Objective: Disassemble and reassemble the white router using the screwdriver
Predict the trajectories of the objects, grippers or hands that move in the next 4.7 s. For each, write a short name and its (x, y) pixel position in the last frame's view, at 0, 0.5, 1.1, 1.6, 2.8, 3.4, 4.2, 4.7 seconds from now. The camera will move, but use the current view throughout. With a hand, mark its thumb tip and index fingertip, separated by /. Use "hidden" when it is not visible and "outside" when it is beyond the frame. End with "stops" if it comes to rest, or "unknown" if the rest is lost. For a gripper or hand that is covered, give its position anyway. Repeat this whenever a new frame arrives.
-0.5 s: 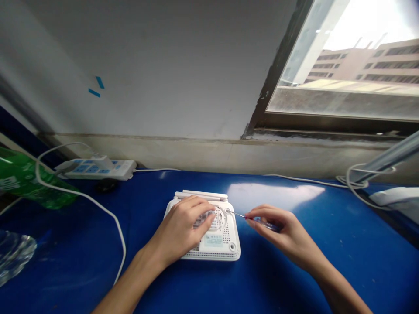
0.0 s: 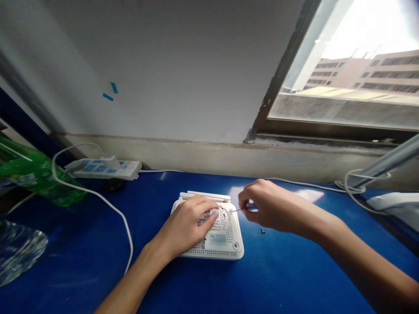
screwdriver with translucent handle: (249, 208) (234, 200) (239, 197) (239, 199) (237, 197) (236, 202) stops
left hand: (219, 214)/(224, 210) (194, 210)/(199, 202) (204, 229)/(210, 216) stops
right hand: (253, 208)/(248, 216) (229, 197)/(222, 198) (242, 199)/(237, 179) (241, 199)/(235, 186) (243, 198)/(234, 180) (234, 199)/(229, 191) (240, 203)/(231, 187) (235, 201)/(225, 188)

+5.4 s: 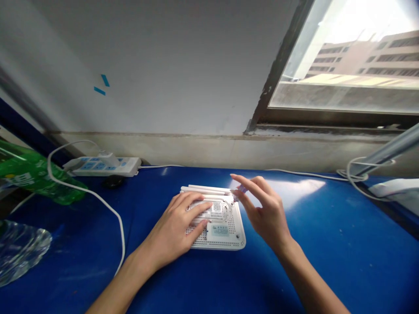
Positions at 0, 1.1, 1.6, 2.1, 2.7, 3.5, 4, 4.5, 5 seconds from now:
screwdriver with translucent handle: (239, 192) (267, 184) (270, 197) (274, 196) (262, 196) (249, 212) (247, 240) (252, 243) (251, 240)
small dark screw: hidden (266, 224) (266, 224) (265, 222) (244, 226) (240, 244) (244, 259) hidden hidden
left hand: (205, 220)/(213, 205) (207, 225)/(214, 206) (207, 225)/(214, 206) (207, 225)/(214, 206) (214, 251)/(215, 208) (212, 248)/(214, 208) (212, 250)/(214, 207) stops
right hand: (237, 190)/(232, 176) (258, 188)/(278, 162) (263, 203)/(263, 178) (268, 200)/(272, 171) (255, 200)/(268, 167) (242, 220)/(244, 182) (252, 232)/(235, 223) (258, 231)/(238, 220) (260, 230)/(242, 216)

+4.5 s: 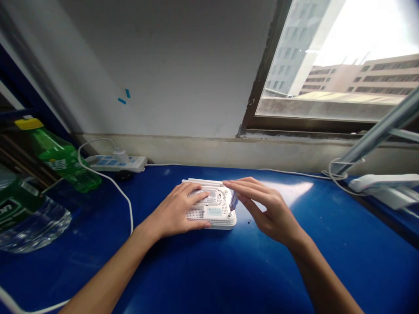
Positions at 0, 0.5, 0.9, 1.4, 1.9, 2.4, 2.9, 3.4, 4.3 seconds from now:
right hand: (239, 197)/(223, 184) (242, 197)/(227, 184) (237, 198)/(227, 188) (239, 197)/(229, 184) (238, 199)/(225, 183) (241, 195)/(226, 181) (238, 198)/(226, 187) (237, 199)/(229, 192) (235, 202)/(227, 195)

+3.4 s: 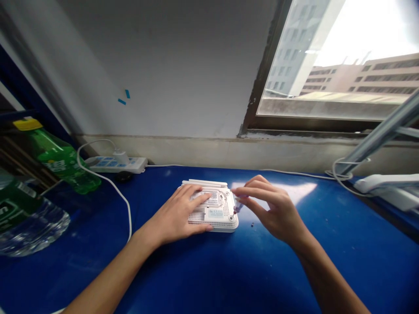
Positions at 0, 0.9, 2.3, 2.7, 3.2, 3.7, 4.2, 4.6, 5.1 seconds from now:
screwdriver with translucent handle: (237, 207) (236, 207) (238, 209) (234, 207) (237, 206) (236, 207) (234, 209) (233, 215) (232, 217)
left hand: (210, 229)/(212, 196) (210, 229)/(211, 195) (212, 230)/(212, 195) (211, 231)/(212, 195) (212, 230)/(212, 195) (210, 234)/(211, 195) (202, 235)/(206, 193) stops
right hand: (239, 200)/(231, 193) (237, 203)/(229, 196) (239, 204)/(233, 198) (233, 206)/(226, 201) (234, 210)/(226, 200) (235, 213)/(236, 213) (234, 211)/(244, 210) (242, 209)/(235, 217) (244, 215)/(246, 218)

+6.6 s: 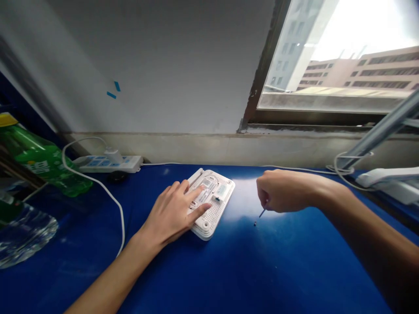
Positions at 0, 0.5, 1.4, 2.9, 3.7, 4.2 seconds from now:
screwdriver with translucent handle: hidden (264, 201) (233, 202) (229, 200) (230, 206) (230, 205)
small dark screw: (255, 224) (250, 212) (224, 211) hidden hidden hidden
left hand: (209, 203)/(204, 187) (214, 232)/(214, 192) (216, 231)/(213, 191) (210, 230)/(211, 190) (211, 230)/(211, 189) unknown

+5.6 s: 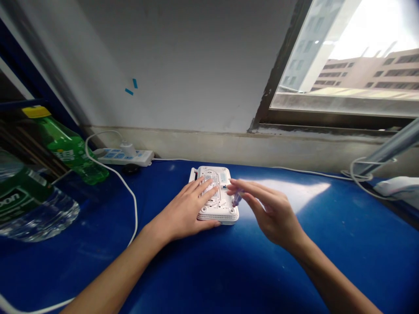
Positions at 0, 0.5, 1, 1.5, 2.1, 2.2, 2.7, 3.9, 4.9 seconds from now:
left hand: (220, 226)/(220, 187) (220, 225)/(220, 187) (219, 226)/(220, 187) (219, 226)/(220, 188) (220, 226)/(220, 187) (220, 227)/(220, 187) (220, 226)/(220, 187) (219, 230)/(217, 184) (213, 231)/(214, 184)
right hand: (243, 196)/(231, 181) (241, 197)/(231, 186) (237, 198)/(230, 189) (238, 195)/(233, 187) (241, 197)/(229, 180) (239, 199)/(227, 182) (245, 195)/(232, 183) (244, 201)/(240, 208) (240, 208)/(243, 214)

